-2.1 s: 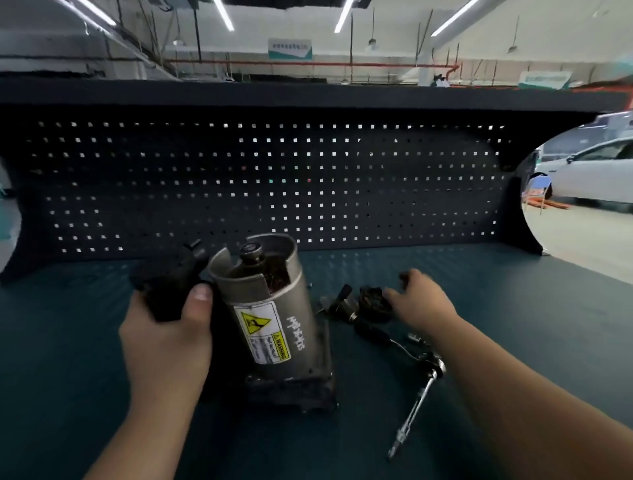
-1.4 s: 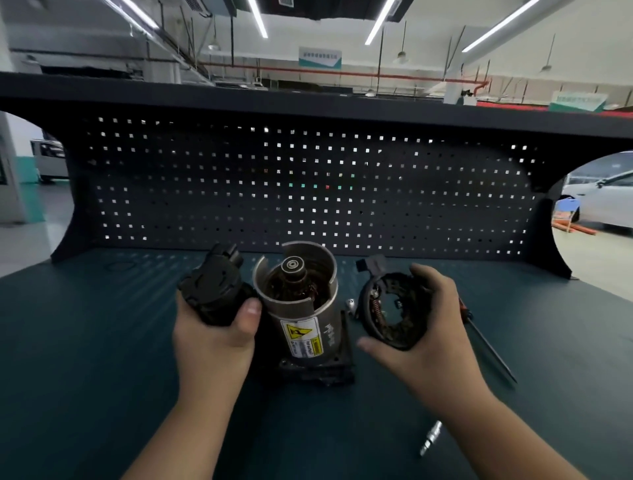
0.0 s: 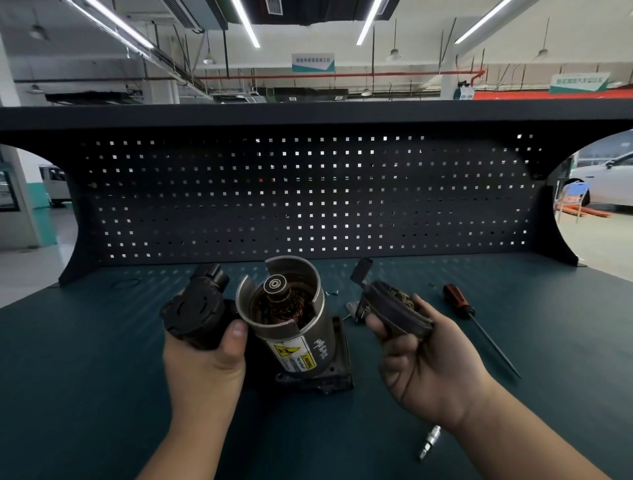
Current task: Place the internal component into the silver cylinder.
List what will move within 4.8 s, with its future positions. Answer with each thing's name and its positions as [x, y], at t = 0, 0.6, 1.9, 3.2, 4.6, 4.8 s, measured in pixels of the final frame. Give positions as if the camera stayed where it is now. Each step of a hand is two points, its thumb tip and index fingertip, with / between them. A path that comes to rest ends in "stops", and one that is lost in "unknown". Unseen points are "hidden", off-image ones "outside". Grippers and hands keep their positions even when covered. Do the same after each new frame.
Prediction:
round black brush holder: [396, 309] [390, 285] [262, 284] [268, 289] [274, 269] [275, 266]
left hand: [246, 317]/[221, 289] [249, 323]/[218, 294] [259, 320]/[210, 284] [261, 321]/[217, 286] [247, 283]/[228, 270] [237, 281]/[236, 266]
right hand: [406, 292]/[372, 307] [404, 256]/[359, 266] [246, 296]/[255, 234] [255, 281]/[268, 281] [276, 265]/[262, 256] [312, 266]/[285, 254]

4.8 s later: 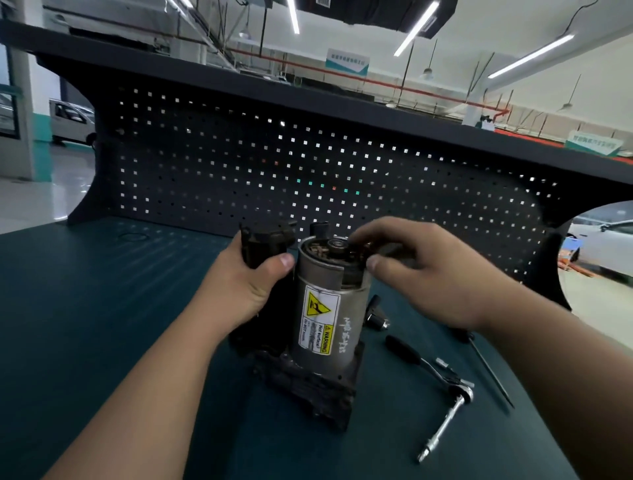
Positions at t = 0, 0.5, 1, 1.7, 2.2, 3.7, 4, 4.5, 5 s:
silver cylinder motor assembly: [326, 319] [339, 325] [340, 326] [341, 327] [340, 325] [330, 320] [331, 317] [338, 315] [337, 318]
round black brush holder: [333, 251] [339, 253] [343, 256] [345, 254] [341, 252] [335, 252] [334, 254] [347, 254] [343, 253]
small black valve with metal tip: [376, 315] [376, 315] [376, 315] [376, 315] [376, 315] [376, 315] [376, 315] [381, 321] [387, 328]
left hand: [287, 258]/[280, 243] [310, 260]/[302, 221] [333, 276]/[334, 245] [325, 267]/[328, 237] [316, 248]/[328, 258] [285, 270]/[285, 271] [298, 273]/[281, 265] [305, 274]/[292, 253] [300, 275]/[290, 257]
right hand: [364, 259]/[343, 241] [335, 304]/[353, 242] [329, 296]/[357, 249] [332, 294]/[348, 244] [346, 252]/[360, 263] [375, 266]/[369, 234] [424, 304]/[417, 298] [354, 318]/[362, 309] [370, 332]/[374, 305]

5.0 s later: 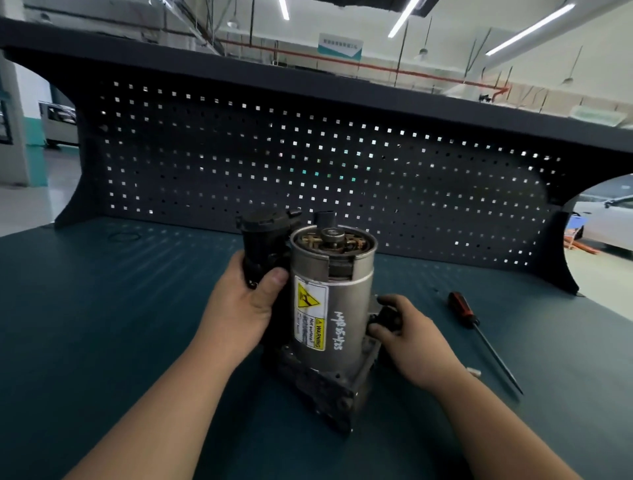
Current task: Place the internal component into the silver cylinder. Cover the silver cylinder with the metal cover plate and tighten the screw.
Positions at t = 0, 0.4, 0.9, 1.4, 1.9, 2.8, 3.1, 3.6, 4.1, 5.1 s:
silver cylinder motor assembly: [330, 312] [280, 311] [270, 302] [276, 296] [305, 311] [314, 312] stops
round black brush holder: [333, 241] [273, 239] [268, 233] [282, 230] [308, 240] [311, 243] [305, 247] hidden hidden hidden
round metal cover plate: hidden hidden hidden hidden [416, 249] [336, 226] [326, 225] [317, 218] [299, 232] [310, 250]
small black valve with metal tip: [387, 319] [356, 355] stops
left hand: [286, 268]/[278, 249] [235, 247]/[226, 261] [216, 247]/[214, 262] [230, 246]/[228, 246] [252, 257]/[249, 247] [258, 257]/[256, 245] [262, 257]/[257, 248] [265, 260]/[257, 257] [265, 260]/[260, 253] [269, 259]/[261, 248]
right hand: [370, 323]/[373, 296] [366, 318]/[362, 305] [309, 284]/[311, 280] [312, 264]/[316, 273] [430, 221]/[409, 222] [350, 212]/[321, 208] [315, 192]/[310, 204] [350, 144]/[326, 196] [287, 194]/[314, 209] [263, 188]/[274, 198]

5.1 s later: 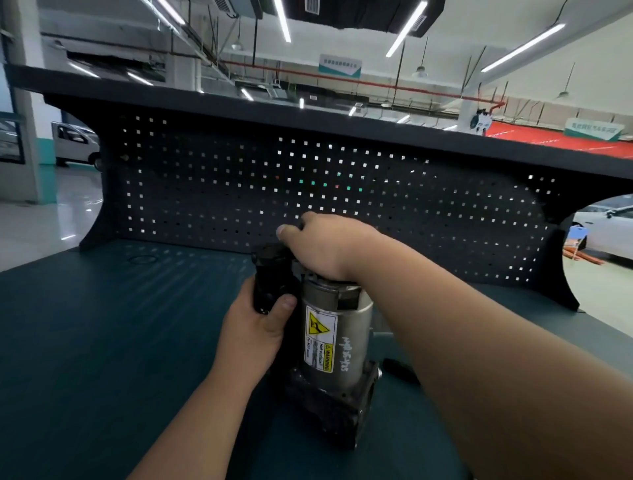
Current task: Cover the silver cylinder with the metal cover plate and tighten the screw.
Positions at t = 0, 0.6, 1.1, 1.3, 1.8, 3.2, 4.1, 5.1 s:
silver cylinder motor assembly: [333, 341] [336, 342] [337, 342] [338, 342] [339, 339] [290, 329] [302, 323] [310, 348]
round metal cover plate: [326, 280] [333, 272] [335, 274] [330, 277] [332, 276] [281, 255] [305, 251] [312, 264]
long metal bolt: hidden hidden hidden hidden hidden [345, 329] hidden [380, 190]
left hand: [296, 294]/[283, 279] [297, 297]/[282, 279] [301, 295]/[284, 275] [302, 295]/[284, 276] [303, 299]/[286, 271] [264, 266]/[276, 286] [325, 342]/[307, 286] [336, 363]/[256, 243]
right hand: [286, 227]/[294, 233] [274, 181]/[305, 202] [301, 184]/[326, 207] [275, 195]/[298, 222] [281, 215]/[313, 239] [268, 370]/[310, 307] [328, 327]/[324, 320] [381, 146]/[363, 170]

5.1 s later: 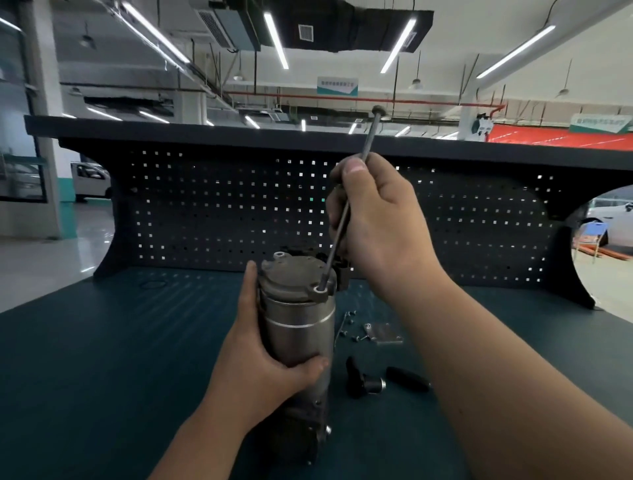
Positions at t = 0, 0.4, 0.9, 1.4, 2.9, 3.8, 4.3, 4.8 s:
silver cylinder motor assembly: [299, 356] [298, 353] [297, 351] [295, 352] [297, 357] [296, 357] [297, 357] [331, 374]
round metal cover plate: [297, 275] [296, 275] [297, 273] [297, 273] [296, 276] [296, 276] [296, 276] [327, 287]
long metal bolt: [350, 201] [348, 196] [323, 203] [319, 294] [325, 348] [326, 347] [326, 345] [369, 269]
left hand: [325, 370]/[243, 259] [325, 372]/[255, 260] [325, 378]/[253, 261] [330, 380]/[261, 261] [329, 374]/[258, 261] [332, 376]/[254, 263] [333, 375]/[258, 266] [344, 414]/[297, 323]
right hand: [347, 161]/[331, 184] [337, 167]/[327, 189] [307, 189]/[303, 215] [310, 222]/[288, 215] [319, 256]/[344, 258] [310, 254]/[330, 274] [306, 250]/[345, 269] [304, 390]/[344, 316]

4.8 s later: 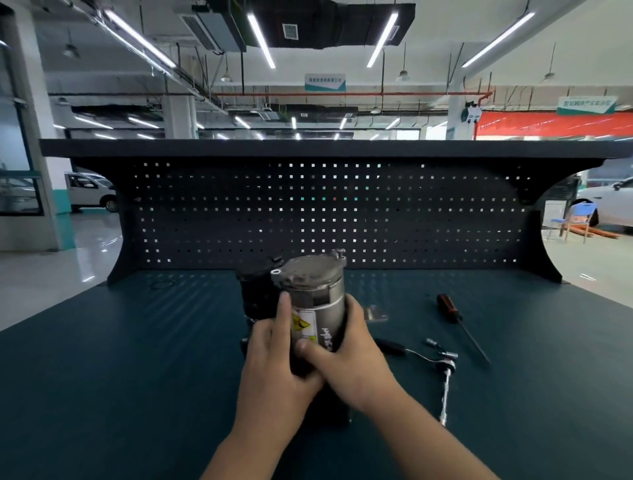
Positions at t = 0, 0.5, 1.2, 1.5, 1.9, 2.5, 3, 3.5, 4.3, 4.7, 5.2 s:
silver cylinder motor assembly: [316, 335] [316, 326] [321, 328] [290, 310] [281, 307] stops
round metal cover plate: [311, 270] [311, 267] [318, 269] [288, 260] [281, 258] [283, 265] [283, 264] [283, 260] [281, 267] stops
long metal bolt: [341, 254] [335, 251] [340, 254] [303, 242] [292, 241] [293, 242] [292, 242] [291, 242] hidden hidden hidden
long metal bolt: [324, 303] [324, 303] [324, 303] [324, 303] [325, 288] [328, 257] [272, 221] [258, 221] [268, 305] stops
left hand: [329, 366]/[287, 295] [291, 312]/[265, 289] [292, 318]/[266, 288] [270, 306]/[227, 278] [265, 307]/[216, 276] [258, 315]/[220, 281] [263, 318]/[212, 283] [263, 311]/[215, 277] [273, 315]/[220, 276] [280, 320]/[219, 276] [279, 320]/[220, 276]
right hand: [296, 346]/[326, 293] [320, 320]/[326, 286] [321, 234]/[350, 250] [349, 301]/[356, 308] [323, 322]/[325, 323] [372, 177]/[356, 197] [297, 130]/[294, 148] [244, 151]/[251, 163] [257, 254]/[260, 259] stops

